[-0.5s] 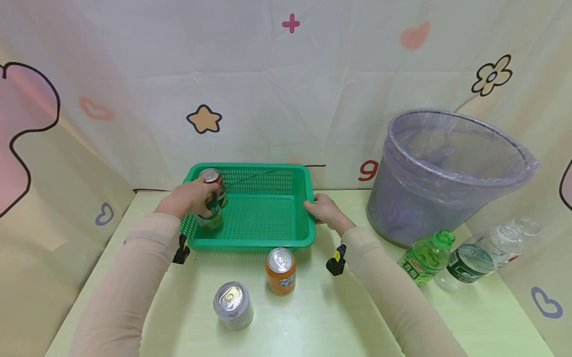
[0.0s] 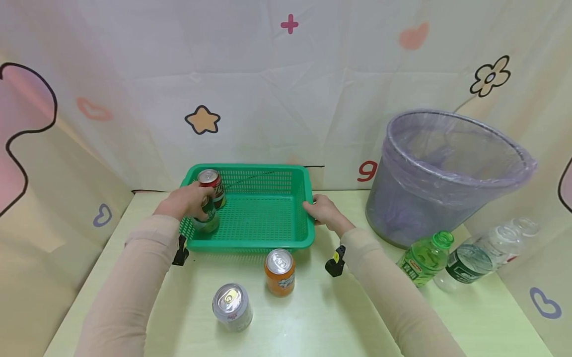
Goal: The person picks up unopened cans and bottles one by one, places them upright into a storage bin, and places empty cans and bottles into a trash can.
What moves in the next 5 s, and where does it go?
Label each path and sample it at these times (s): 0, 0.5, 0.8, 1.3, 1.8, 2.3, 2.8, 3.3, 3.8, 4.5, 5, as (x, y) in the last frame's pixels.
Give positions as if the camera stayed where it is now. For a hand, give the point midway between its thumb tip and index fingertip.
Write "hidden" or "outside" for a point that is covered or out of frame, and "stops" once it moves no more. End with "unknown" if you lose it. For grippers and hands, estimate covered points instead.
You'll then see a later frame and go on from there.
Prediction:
left hand: (218, 207) (219, 208) (220, 206) (220, 202) (221, 200) (221, 200) (221, 200) (223, 195) (222, 193) (221, 197) (223, 203)

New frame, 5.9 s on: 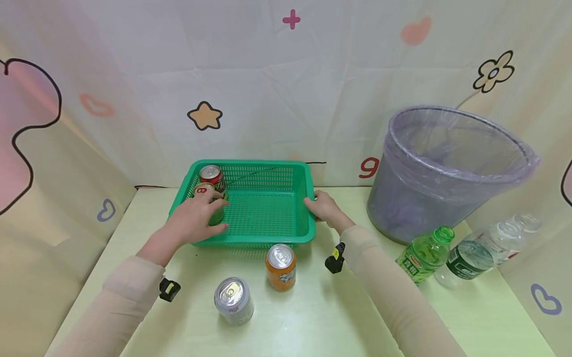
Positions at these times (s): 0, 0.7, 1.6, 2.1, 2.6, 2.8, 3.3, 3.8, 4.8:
left hand: (234, 213) (241, 224) (251, 245) (259, 261) (262, 275) (260, 280) (257, 289) (253, 295) (248, 295)

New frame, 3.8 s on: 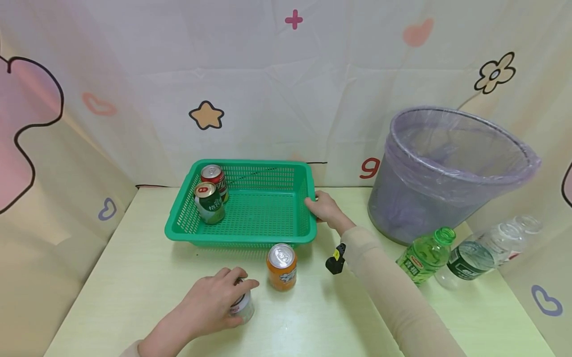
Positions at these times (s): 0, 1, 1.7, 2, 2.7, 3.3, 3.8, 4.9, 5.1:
clear silvery can: (240, 302) (241, 303) (241, 304) (241, 304) (239, 304) (238, 298) (236, 290) (229, 264) (225, 259)
left hand: (254, 294) (249, 295) (250, 295) (250, 294) (248, 295) (247, 288) (245, 281) (238, 254) (233, 249)

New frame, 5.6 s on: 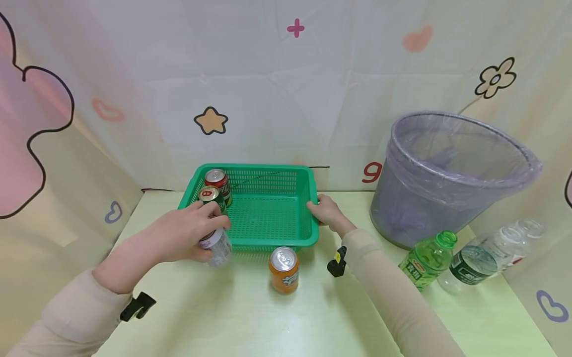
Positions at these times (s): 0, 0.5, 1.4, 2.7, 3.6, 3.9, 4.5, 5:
clear silvery can: (216, 246) (204, 231) (207, 216) (203, 216) (207, 222) stops
left hand: (223, 236) (212, 223) (216, 207) (214, 208) (215, 219) stops

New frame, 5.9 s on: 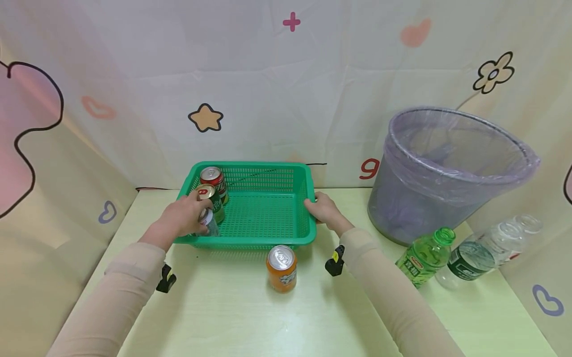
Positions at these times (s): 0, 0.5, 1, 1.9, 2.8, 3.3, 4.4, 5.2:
left hand: (217, 217) (217, 215) (220, 216) (255, 235) (286, 260) (293, 267) (288, 271) (288, 270)

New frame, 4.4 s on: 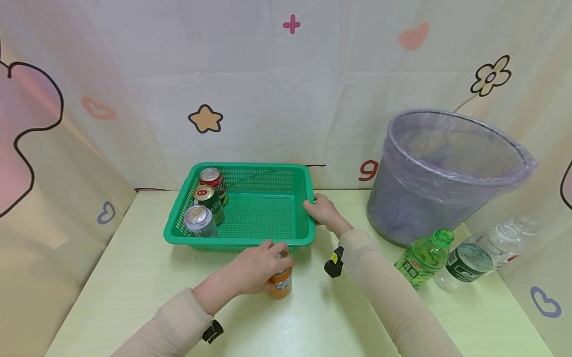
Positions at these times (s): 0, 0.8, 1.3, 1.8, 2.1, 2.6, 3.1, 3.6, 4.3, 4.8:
orange soda can: (280, 279) (280, 279) (280, 279) (279, 279) (280, 279) (279, 279) (277, 279) (268, 277) (255, 270) (243, 260)
left hand: (287, 272) (288, 271) (288, 272) (289, 273) (290, 274) (289, 275) (287, 274) (280, 273) (264, 266) (251, 259)

